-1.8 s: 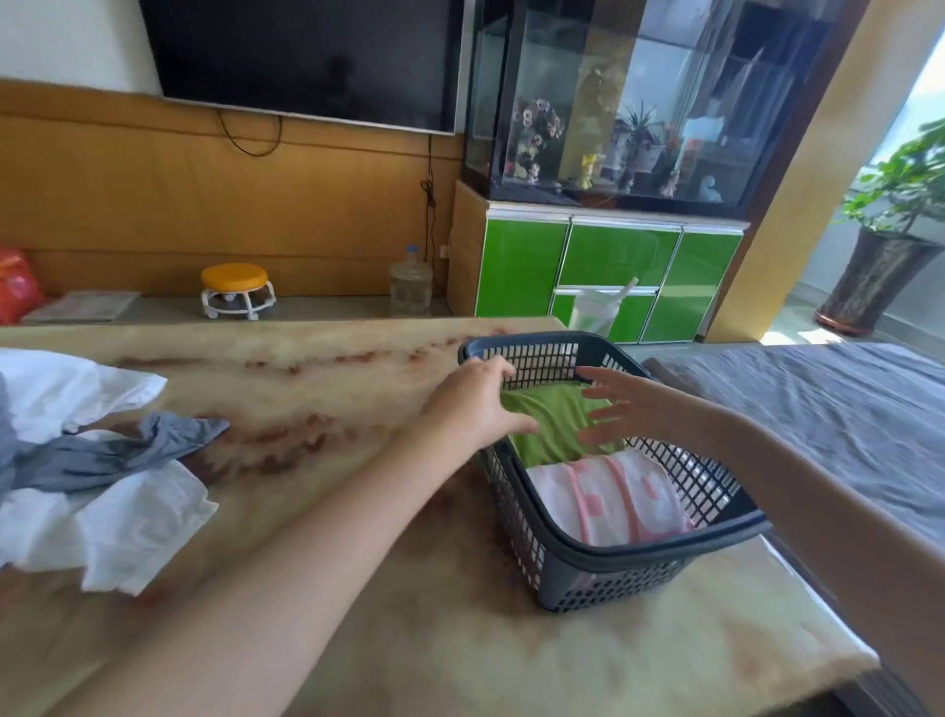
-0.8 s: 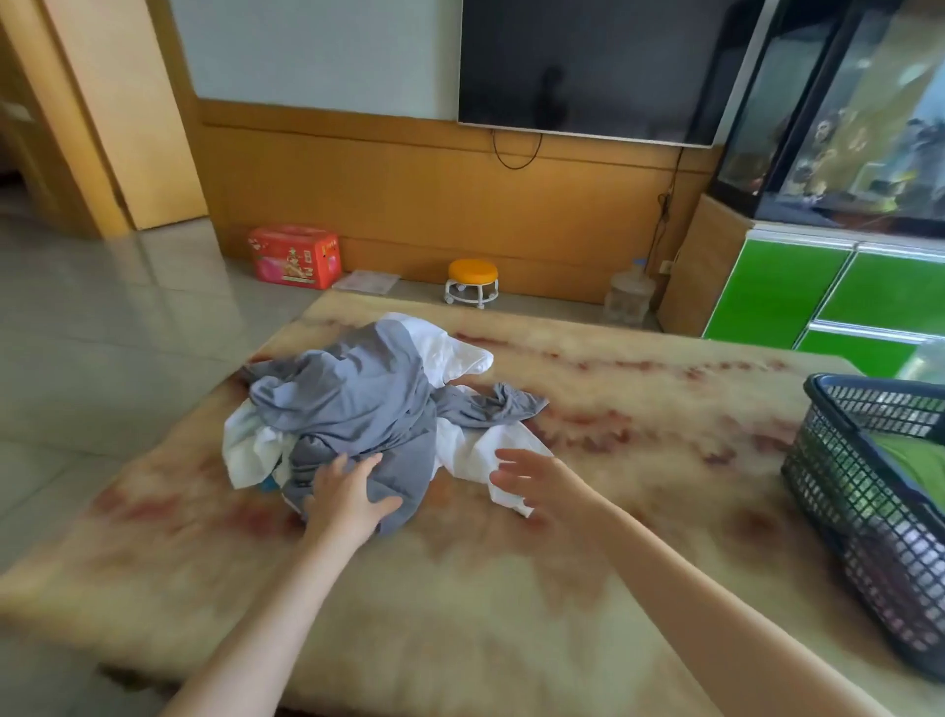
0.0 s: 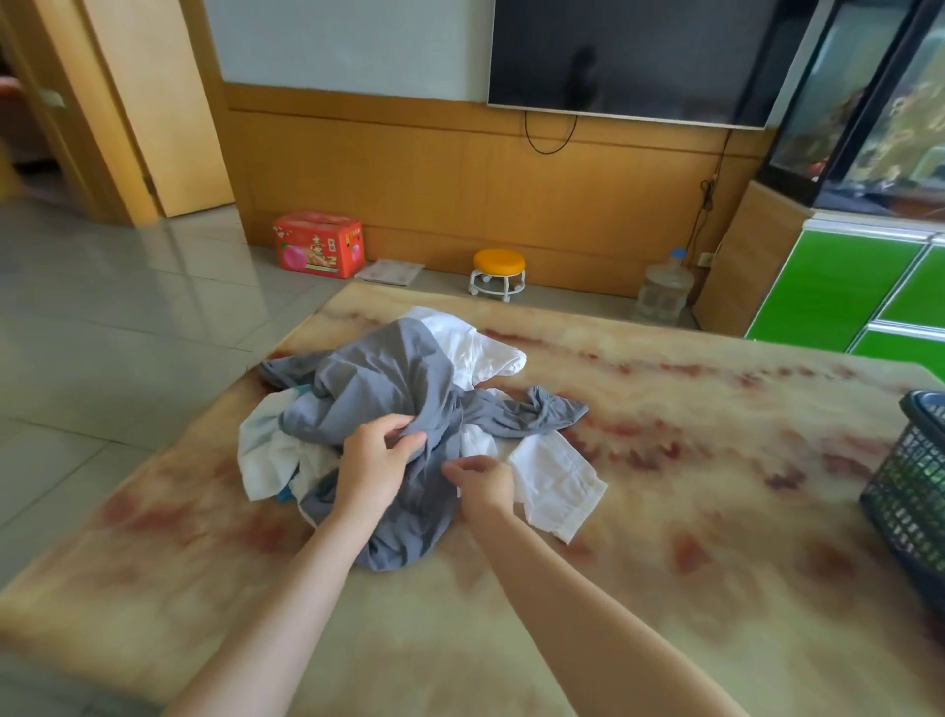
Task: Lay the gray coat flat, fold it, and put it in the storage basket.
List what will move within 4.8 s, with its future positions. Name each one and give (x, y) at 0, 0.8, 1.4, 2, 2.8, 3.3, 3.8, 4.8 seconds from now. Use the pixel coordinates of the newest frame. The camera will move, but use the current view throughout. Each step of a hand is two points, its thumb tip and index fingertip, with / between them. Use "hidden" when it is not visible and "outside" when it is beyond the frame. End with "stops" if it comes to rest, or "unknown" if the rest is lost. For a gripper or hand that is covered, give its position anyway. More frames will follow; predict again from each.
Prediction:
gray zip-up coat: (391, 407) (516, 472) (534, 480) (572, 537) (534, 532) (601, 516) (628, 524) (653, 556)
left hand: (418, 429)/(418, 428) (505, 475)/(476, 428) (661, 599)/(654, 564) (543, 511)/(542, 480) (484, 524)/(477, 493) (496, 515)/(485, 483) (583, 494)/(565, 464) (583, 478)/(570, 442)
right hand: (450, 465)/(455, 471) (663, 484)/(665, 470) (590, 455)/(596, 432) (665, 605)/(666, 600) (484, 439)/(493, 439) (749, 421)/(762, 430) (734, 479)/(765, 479) (811, 621)/(811, 586)

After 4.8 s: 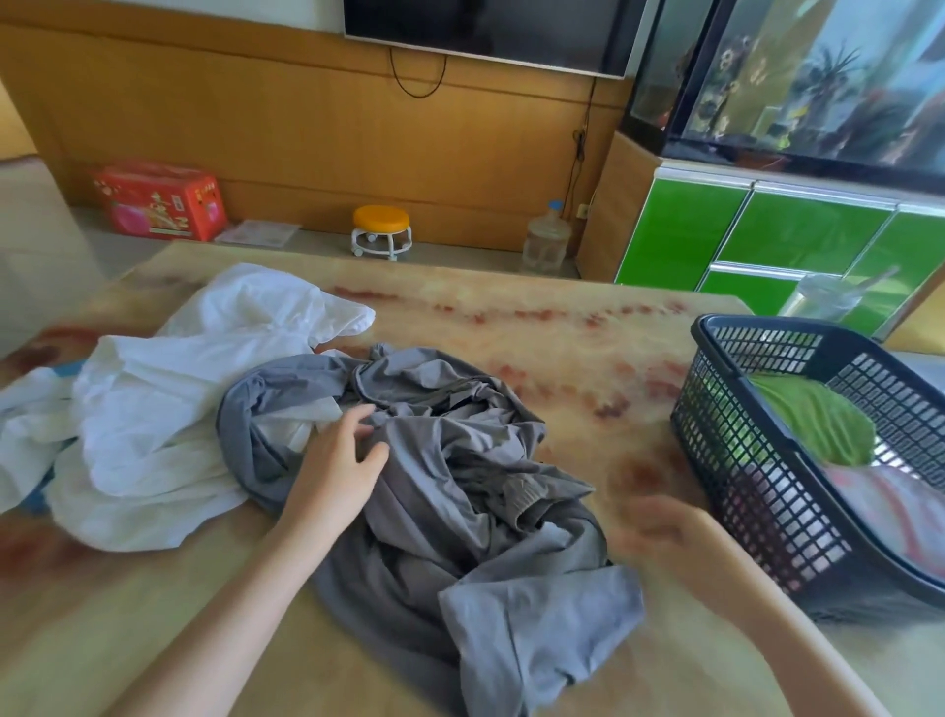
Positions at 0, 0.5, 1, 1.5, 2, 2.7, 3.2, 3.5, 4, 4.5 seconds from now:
gray zip-up coat: (450, 503) (472, 501) (469, 486) (469, 495) (488, 514) (474, 503) (452, 571) (449, 558) (450, 552) (467, 540)
left hand: (393, 434)/(384, 397) (457, 389)/(447, 398) (440, 372)/(412, 357) (444, 349)/(416, 330) (498, 483)/(484, 463) (476, 601)/(470, 590) (355, 589)/(375, 565) (390, 552)/(400, 496) (370, 478)/(375, 441) (410, 447)/(394, 418)
right hand: (601, 537)/(609, 504) (600, 426)/(608, 422) (565, 415)/(574, 392) (606, 501)/(621, 503) (546, 493)/(544, 462) (569, 551)/(564, 493) (560, 539)/(568, 508) (544, 550)/(528, 516) (530, 478)/(541, 460) (651, 423)/(646, 422)

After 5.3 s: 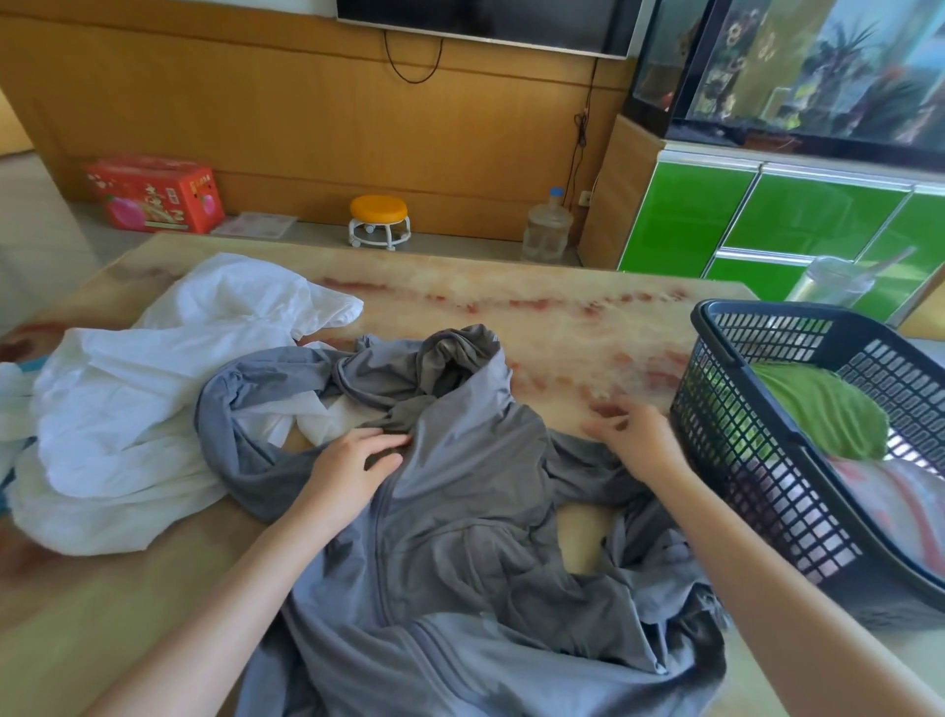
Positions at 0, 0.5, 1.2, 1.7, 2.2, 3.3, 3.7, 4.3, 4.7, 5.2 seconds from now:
gray zip-up coat: (450, 532) (456, 531) (445, 516) (461, 512) (459, 498) (459, 477) (476, 483) (473, 479) stops
left hand: (397, 454)/(405, 432) (411, 452)/(410, 423) (300, 351)/(287, 351) (377, 379)/(362, 352) (458, 423)/(471, 384) (456, 410)/(461, 372) (473, 425)/(481, 393) (455, 383)/(442, 348) (388, 337)/(393, 312) (457, 357)/(464, 329)
right hand: (578, 423)/(586, 413) (633, 398)/(637, 394) (611, 406)/(601, 391) (538, 403)/(538, 385) (472, 350)/(487, 336) (504, 352)/(530, 325) (540, 376)/(566, 366) (560, 364)/(577, 339) (590, 385)/(593, 358) (555, 365)/(555, 335)

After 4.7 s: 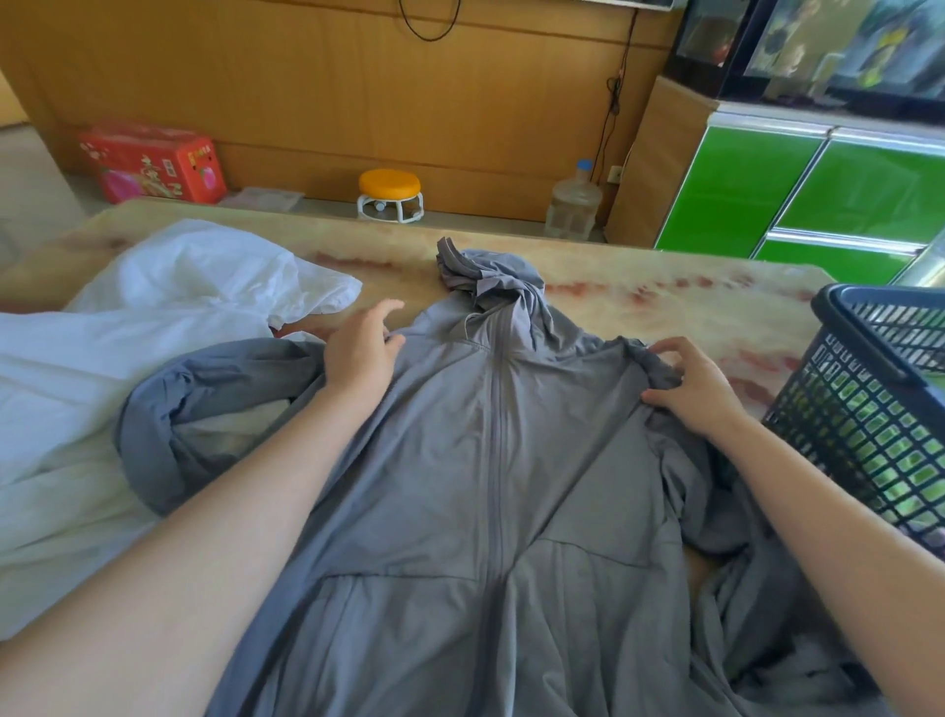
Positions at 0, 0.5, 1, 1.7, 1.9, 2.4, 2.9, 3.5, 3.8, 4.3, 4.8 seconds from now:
gray zip-up coat: (495, 510) (491, 507) (491, 505) (489, 519) (483, 537) (475, 645) (479, 714) outside outside outside outside
left hand: (389, 327)/(396, 295) (478, 355)/(487, 318) (513, 388)/(497, 340) (476, 531)/(461, 450) (427, 692)/(419, 552) outside outside unknown
right hand: (647, 394)/(651, 358) (604, 367)/(603, 328) (520, 379)/(534, 340) (519, 505)/(523, 427) (549, 590)/(541, 520) outside outside outside outside outside outside

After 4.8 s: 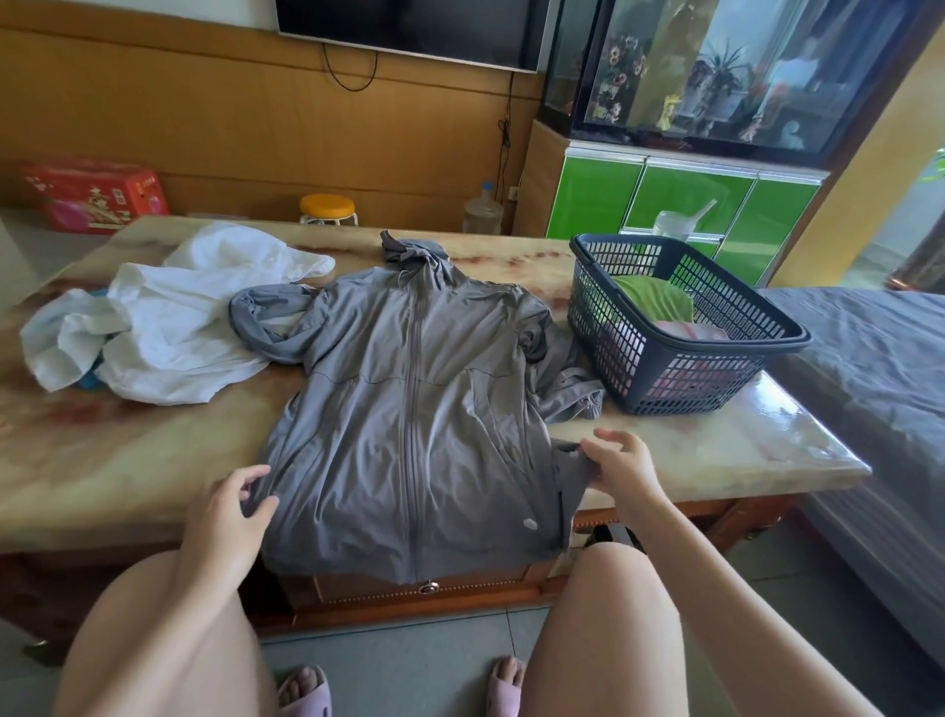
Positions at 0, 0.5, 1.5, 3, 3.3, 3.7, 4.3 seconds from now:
gray zip-up coat: (413, 407) (416, 403) (427, 403) (433, 395) stops
left hand: (269, 501)/(266, 474) (477, 516)/(479, 468) (526, 447)/(547, 440) (593, 399)/(590, 397) (606, 414)/(607, 406) (574, 439)/(584, 430) (573, 416)/(587, 400)
right hand: (587, 445)/(590, 434) (586, 497)/(570, 472) (599, 519)/(608, 529) (579, 470)/(597, 487) (605, 478)/(624, 512) (572, 500)/(597, 520) (610, 472)/(611, 484)

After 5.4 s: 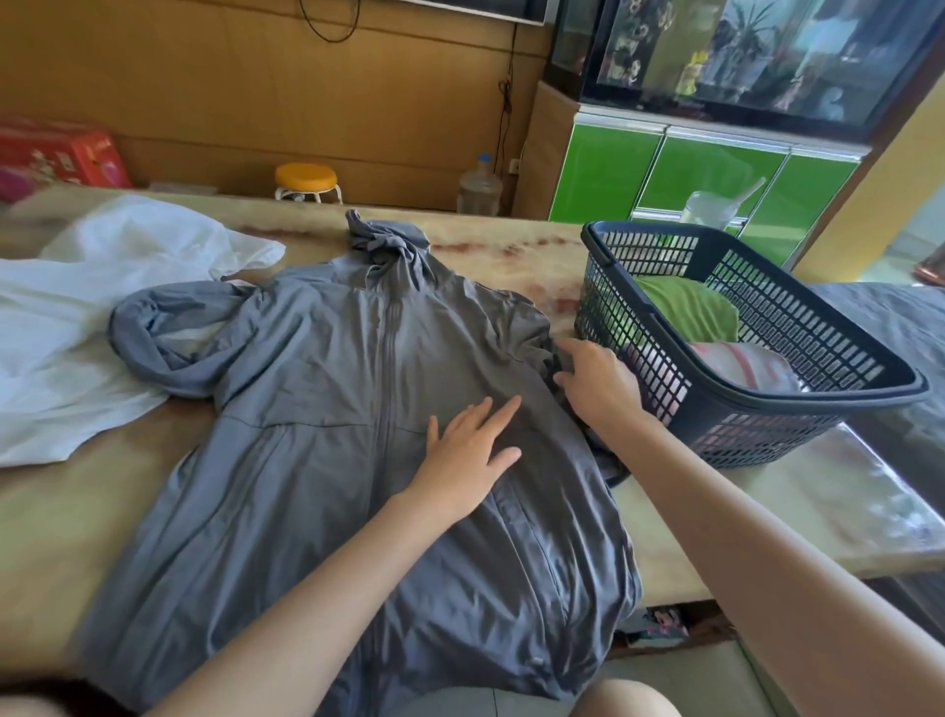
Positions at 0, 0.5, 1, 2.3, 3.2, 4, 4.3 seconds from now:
gray zip-up coat: (384, 436) (384, 437) (381, 443) (384, 440) (368, 426) (331, 422) (339, 417)
left hand: (516, 444)/(519, 396) (534, 448)/(539, 403) (549, 421)/(541, 384) (478, 378)/(462, 344) (166, 499)/(160, 467) (147, 440)/(155, 467) (153, 444)/(142, 445)
right hand: (563, 373)/(559, 339) (578, 322)/(571, 307) (525, 340)/(532, 303) (535, 292)/(531, 287) (259, 419)/(255, 405) (199, 298)/(186, 304) (182, 342)/(188, 336)

